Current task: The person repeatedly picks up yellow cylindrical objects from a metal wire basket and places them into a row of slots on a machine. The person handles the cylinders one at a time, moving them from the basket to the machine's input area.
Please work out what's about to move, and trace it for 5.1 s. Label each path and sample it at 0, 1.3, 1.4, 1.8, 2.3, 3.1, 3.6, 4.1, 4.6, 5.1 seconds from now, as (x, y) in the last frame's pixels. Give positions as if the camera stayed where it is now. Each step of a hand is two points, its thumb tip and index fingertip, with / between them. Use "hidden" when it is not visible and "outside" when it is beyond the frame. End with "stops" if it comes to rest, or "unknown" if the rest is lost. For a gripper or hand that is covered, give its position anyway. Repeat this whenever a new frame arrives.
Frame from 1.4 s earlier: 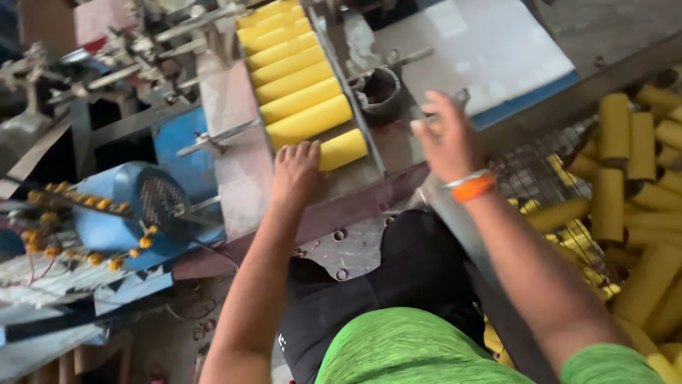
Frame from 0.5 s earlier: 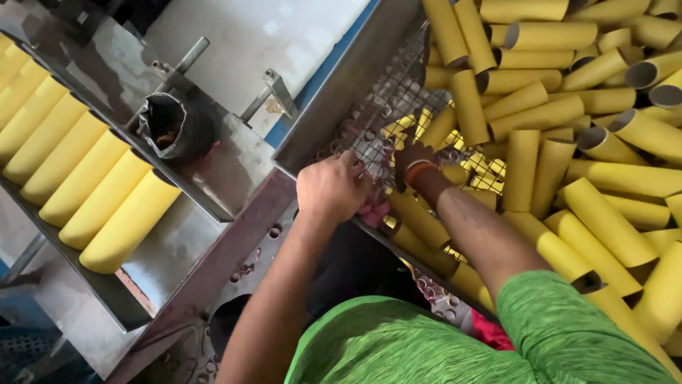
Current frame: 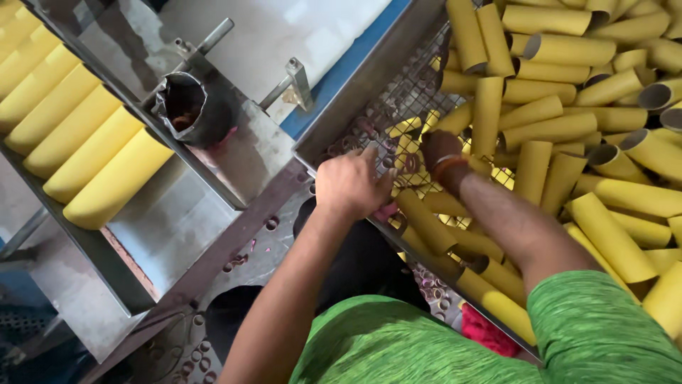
yellow cardboard tube: (452, 123) (107, 92) (124, 94) (118, 83) (135, 212) (87, 173) stops
yellow cardboard tube: hidden hidden hidden hidden hidden (413, 148) (420, 159) (452, 198) (355, 128) (99, 201)
yellow cardboard tube: hidden hidden hidden hidden hidden hidden (436, 214) (439, 217) (360, 160) (151, 209)
left hand: (395, 174)/(370, 166) (202, 228)/(152, 201) (206, 229)/(156, 204) (197, 229)/(144, 207) (176, 202)/(130, 176) (359, 173)/(343, 163) (366, 169)/(345, 160) (363, 173)/(350, 166) (286, 222)/(277, 197) (155, 234)/(104, 216)
right hand: (429, 146)/(433, 143) (117, 10)/(95, 5) (122, 20)/(106, 17) (125, 1)/outside (185, 142)/(172, 136) (429, 191)/(427, 175) (446, 179)/(449, 173) (464, 211)/(469, 206) (412, 142)/(418, 134) (168, 158)/(145, 161)

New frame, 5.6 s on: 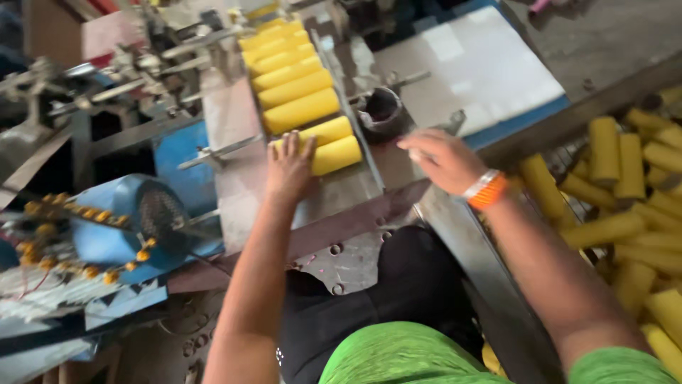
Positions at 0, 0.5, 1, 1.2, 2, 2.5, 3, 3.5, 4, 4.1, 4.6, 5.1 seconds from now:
yellow cardboard tube: (313, 137) (306, 89) stops
yellow cardboard tube: (323, 159) (312, 116) stops
yellow cardboard tube: hidden (515, 183) (519, 188) (527, 187) (389, 129) (315, 141) (306, 98) stops
yellow cardboard tube: hidden (526, 238) (494, 220) (479, 211) (395, 162) (327, 164) (317, 130) stops
yellow cardboard tube: hidden (582, 200) (582, 200) (582, 200) (582, 200) (582, 200) (582, 200) (563, 185) (557, 190) (581, 180) (361, 177) (315, 146)
left hand: (317, 180)/(311, 136) (424, 187)/(428, 145) (521, 207)/(505, 195) (519, 205)/(503, 190) (420, 194)/(401, 140) (318, 187)/(301, 154) (514, 233)/(516, 202) (534, 225)/(514, 216) (528, 225)/(514, 209) (531, 223)/(522, 197) (367, 185)/(375, 153) (378, 175)/(371, 144)
right hand: (419, 154)/(410, 145) (559, 236)/(567, 226) (494, 212)/(525, 197) (513, 216)/(526, 220) (438, 139)/(449, 104) (484, 153)/(484, 142) (561, 246)/(585, 233) (544, 205)/(543, 204) (548, 209)/(557, 191) (563, 192)/(567, 182) (493, 201)/(487, 182) (530, 229)/(531, 223)

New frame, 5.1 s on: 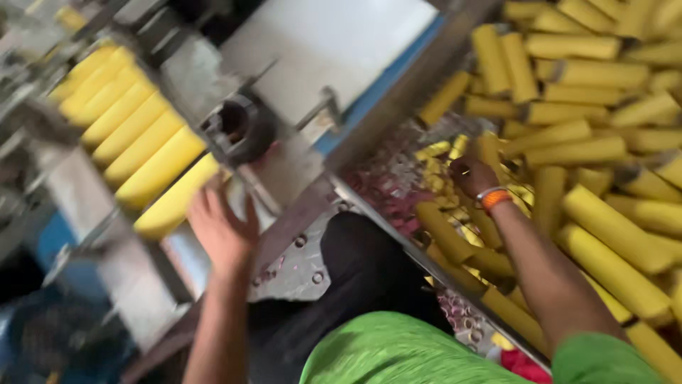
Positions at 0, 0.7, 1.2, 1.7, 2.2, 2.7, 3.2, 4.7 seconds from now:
yellow cardboard tube: (179, 197) (154, 163) stops
yellow cardboard tube: hidden hidden (461, 225) (215, 187) (194, 177) (155, 171) stops
yellow cardboard tube: hidden hidden (492, 239) (281, 182) (224, 187) (137, 127) stops
left hand: (260, 201)/(233, 175) (420, 174)/(401, 173) (413, 200)/(399, 162) (288, 221)/(226, 152) (223, 208)/(208, 169) (411, 208)/(405, 173) (430, 200)/(415, 185) (234, 223)/(195, 177)
right hand: (450, 175)/(451, 168) (456, 181)/(459, 175) (470, 206)/(456, 202) (286, 148)/(284, 140) (384, 171)/(381, 151) (457, 223)/(464, 205) (451, 221)/(457, 183) (320, 153)/(321, 139)

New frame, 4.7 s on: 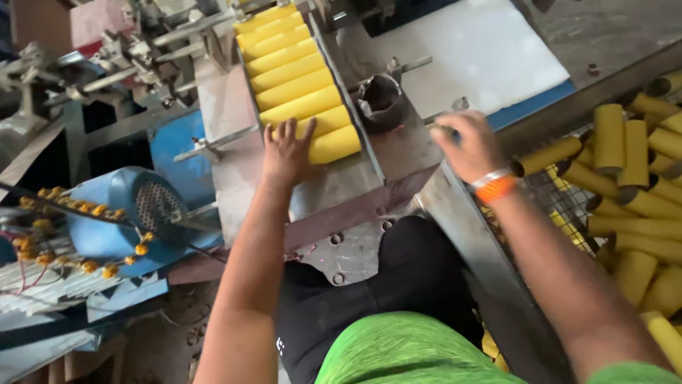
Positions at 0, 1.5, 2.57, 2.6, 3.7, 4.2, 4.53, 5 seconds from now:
yellow cardboard tube: (313, 126) (281, 68) stops
yellow cardboard tube: (323, 148) (288, 82) stops
yellow cardboard tube: hidden (506, 218) (354, 120) (341, 125) (281, 81) stops
yellow cardboard tube: hidden hidden (365, 158) (347, 162) (290, 98) stops
yellow cardboard tube: hidden hidden hidden hidden (543, 212) (534, 221) (600, 166) (301, 126)
yellow cardboard tube: hidden hidden hidden hidden (559, 227) (533, 248) (580, 209) (312, 157)
left hand: (325, 171)/(313, 118) (394, 239)/(388, 200) (377, 196)/(358, 143) (366, 190)/(348, 140) (520, 202)/(512, 179) (517, 200)/(504, 180) (522, 231)/(531, 163) (332, 173)/(319, 129)
right hand: (438, 134)/(442, 123) (498, 247)/(499, 226) (388, 121)/(394, 87) (375, 123)/(378, 93) (519, 203)/(547, 187) (530, 231)/(546, 211) (632, 199)/(629, 197) (344, 116)/(349, 117)

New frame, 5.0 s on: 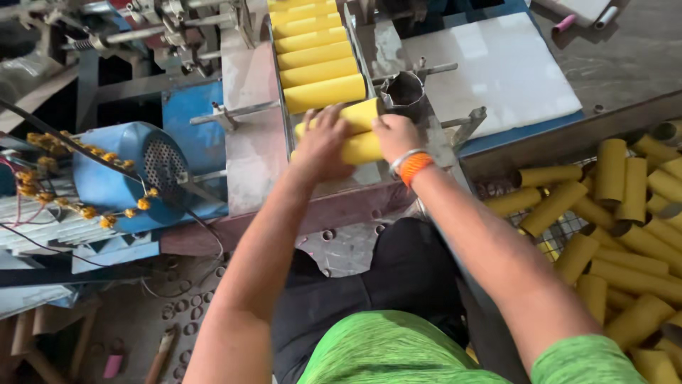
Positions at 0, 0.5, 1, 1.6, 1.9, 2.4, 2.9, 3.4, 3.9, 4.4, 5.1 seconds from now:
yellow cardboard tube: (339, 119) (339, 122) (324, 100) (324, 100) (324, 100) (324, 100) (324, 100) (324, 100) (324, 100) (324, 100) hidden
yellow cardboard tube: (346, 150) (344, 145) (330, 121) stops
yellow cardboard tube: (511, 203) (511, 203) (511, 203) (511, 203) (511, 215) (495, 148) (332, 133) (332, 100) stops
yellow cardboard tube: (553, 208) (554, 210) (555, 212) (528, 228) (510, 240) (491, 187) (342, 157) (334, 125) stops
yellow cardboard tube: (610, 171) (610, 171) (610, 171) (610, 171) (610, 171) (610, 171) (610, 171) (610, 171) (610, 171) (611, 188) (568, 243)
yellow cardboard tube: (633, 190) (633, 190) (633, 190) (633, 190) (633, 190) (633, 190) (633, 190) (633, 190) (646, 211) (641, 205) (582, 281)
left hand: (357, 170)/(352, 126) (331, 169)/(326, 128) (533, 226)/(520, 202) (526, 215)/(509, 207) (526, 218)/(513, 199) (493, 226)/(504, 175) (335, 176)/(329, 139) (461, 192)/(466, 160) (538, 227)/(522, 217) (545, 224)/(537, 206) (555, 227)/(550, 183)
right hand: (377, 118)/(380, 120) (537, 198)/(543, 196) (527, 227)/(563, 210) (548, 201)/(551, 194) (537, 213)/(541, 202) (549, 162)/(567, 137) (389, 124)/(391, 115) (551, 254)/(554, 242) (576, 223)/(608, 221) (613, 217)/(626, 221) (620, 250)/(619, 247)

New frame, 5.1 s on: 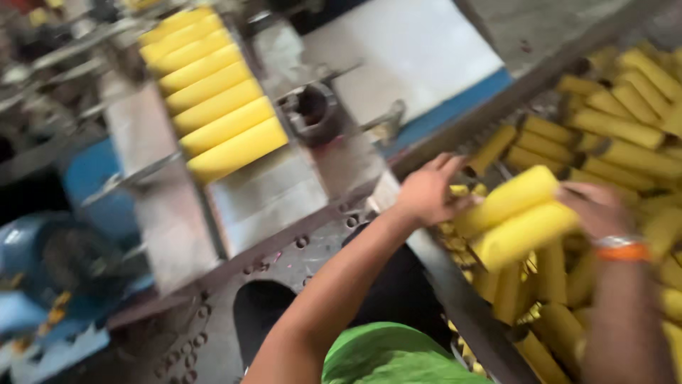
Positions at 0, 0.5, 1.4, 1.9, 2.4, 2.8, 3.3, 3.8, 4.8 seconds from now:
yellow cardboard tube: (507, 201) (261, 165) (250, 160) (226, 125) stops
yellow cardboard tube: (529, 234) (358, 195) (274, 190) (238, 148) stops
yellow cardboard tube: hidden hidden hidden hidden (470, 181) (464, 198) (269, 188) (252, 183) (289, 149)
yellow cardboard tube: hidden hidden hidden hidden hidden (479, 227) (372, 211) (300, 201) (295, 173)
left hand: (478, 203)/(466, 158) (284, 188)/(272, 148) (276, 209)/(261, 184) (462, 222)/(446, 211) (463, 220)/(447, 210) (469, 221)/(460, 166) (292, 202)/(284, 158) (284, 194)/(263, 163) (479, 219)/(469, 206)
right hand: (555, 194)/(555, 190) (398, 169)/(396, 130) (449, 180)/(454, 160) (469, 226)/(486, 197) (434, 215)/(435, 204) (482, 210)/(480, 191) (401, 184)/(405, 150) (313, 185)/(320, 164) (501, 191)/(525, 169)

